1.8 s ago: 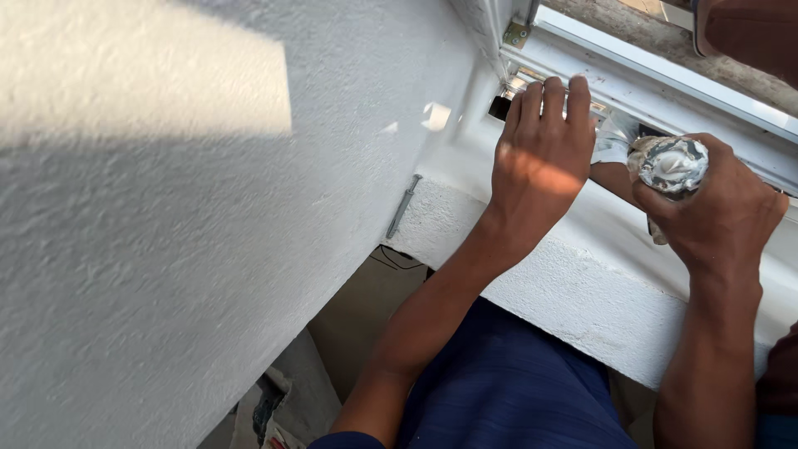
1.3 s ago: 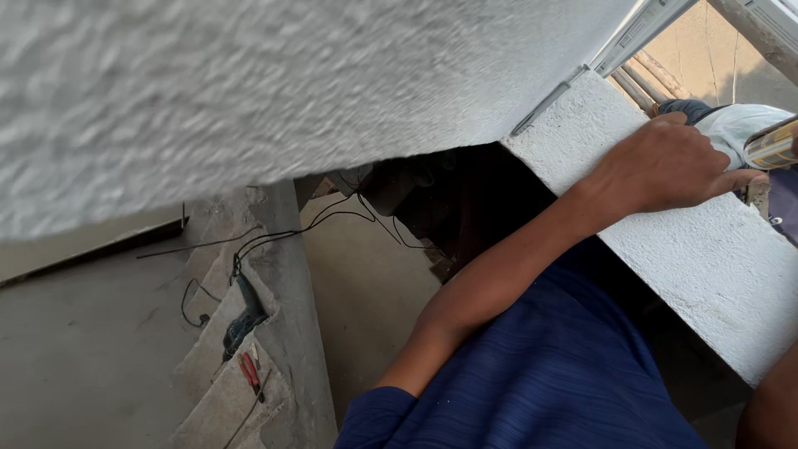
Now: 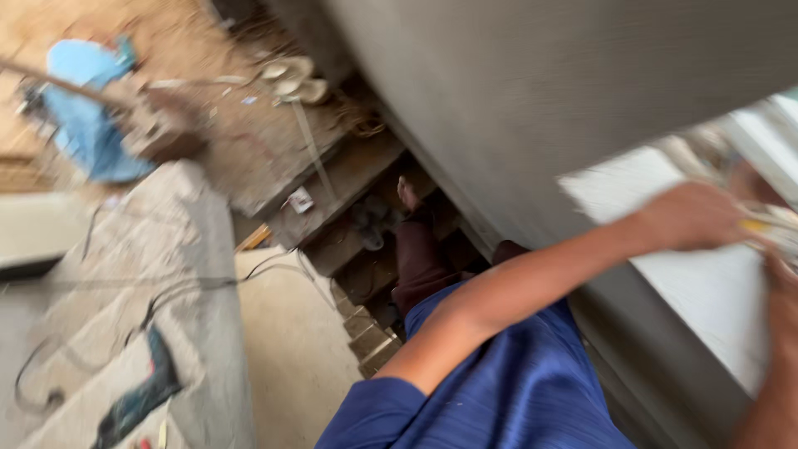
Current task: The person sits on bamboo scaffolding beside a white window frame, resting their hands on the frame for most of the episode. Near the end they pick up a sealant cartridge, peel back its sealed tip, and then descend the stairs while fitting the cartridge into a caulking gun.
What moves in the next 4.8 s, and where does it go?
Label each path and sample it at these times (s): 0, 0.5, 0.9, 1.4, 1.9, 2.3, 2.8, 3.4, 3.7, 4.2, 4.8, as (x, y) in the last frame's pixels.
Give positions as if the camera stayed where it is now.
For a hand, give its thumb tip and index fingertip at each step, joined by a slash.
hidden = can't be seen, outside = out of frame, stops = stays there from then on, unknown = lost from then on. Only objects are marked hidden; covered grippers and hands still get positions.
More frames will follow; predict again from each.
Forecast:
caulking gun with white and yellow sealant cartridge: (769, 236) (775, 258) (744, 288) outside (630, 447) (537, 427) (420, 247) (394, 160) (389, 133) (391, 138) (372, 109)
left hand: (760, 234)/(722, 230) (753, 258)/(764, 261) (695, 284)/(730, 287) (435, 250)/(448, 251) (386, 133)/(401, 125) (436, 171)/(454, 166) (362, 224)/(451, 222) (360, 154)/(411, 162) (359, 137)/(404, 142) (362, 138)/(408, 143) (345, 117)/(386, 113)

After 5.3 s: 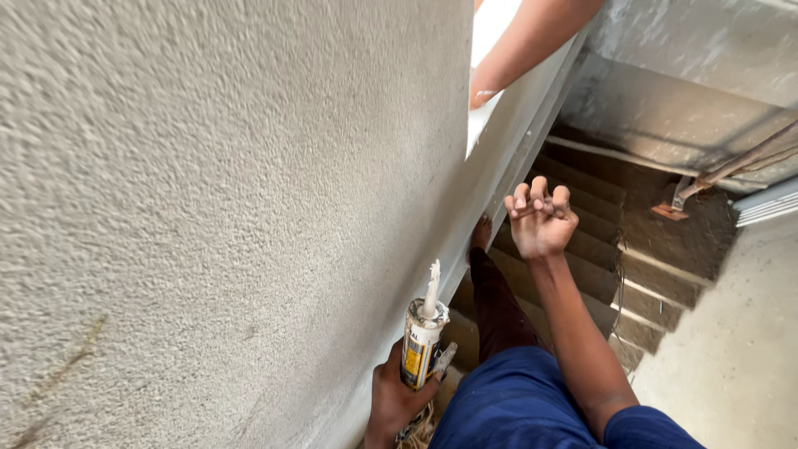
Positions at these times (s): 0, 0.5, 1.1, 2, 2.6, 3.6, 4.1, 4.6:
caulking gun with white and yellow sealant cartridge: (420, 349) (424, 342) (437, 341) (380, 448) outside outside outside outside
left hand: (439, 374)/(415, 333) (442, 368)/(418, 326) (451, 369)/(428, 327) (398, 438)/(375, 414) outside outside outside outside
right hand: (552, 197)/(555, 215) (543, 206)/(542, 225) (538, 198)/(530, 216) (399, 329)/(400, 332) outside (211, 431)/(207, 413) outside outside

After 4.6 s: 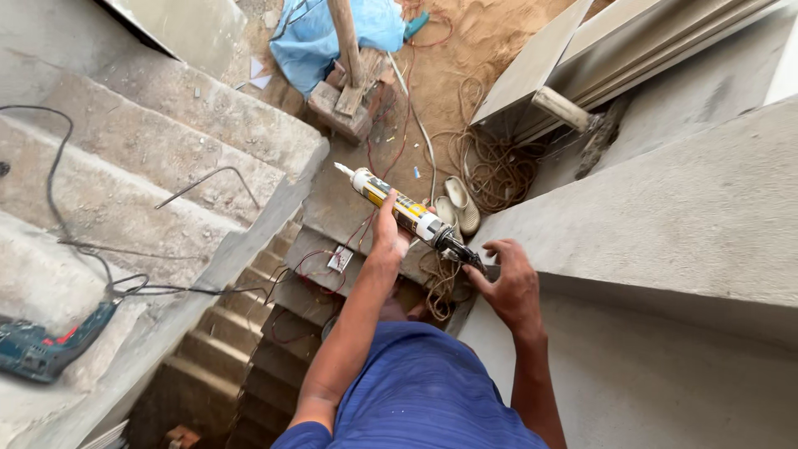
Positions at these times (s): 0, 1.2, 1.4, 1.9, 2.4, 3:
caulking gun with white and yellow sealant cartridge: (401, 210) (446, 208) (446, 224) (439, 250) (424, 243) (449, 242)
left hand: (393, 184)/(406, 191) (455, 247)/(462, 226) (450, 264)/(465, 237) (450, 262)/(469, 246) (469, 267)/(456, 249) (465, 297)/(456, 240)
right hand: (470, 264)/(487, 247) (449, 288)/(453, 266) (450, 282)/(452, 268) (450, 269)/(459, 260) (465, 243)/(469, 260) (467, 276)/(467, 289)

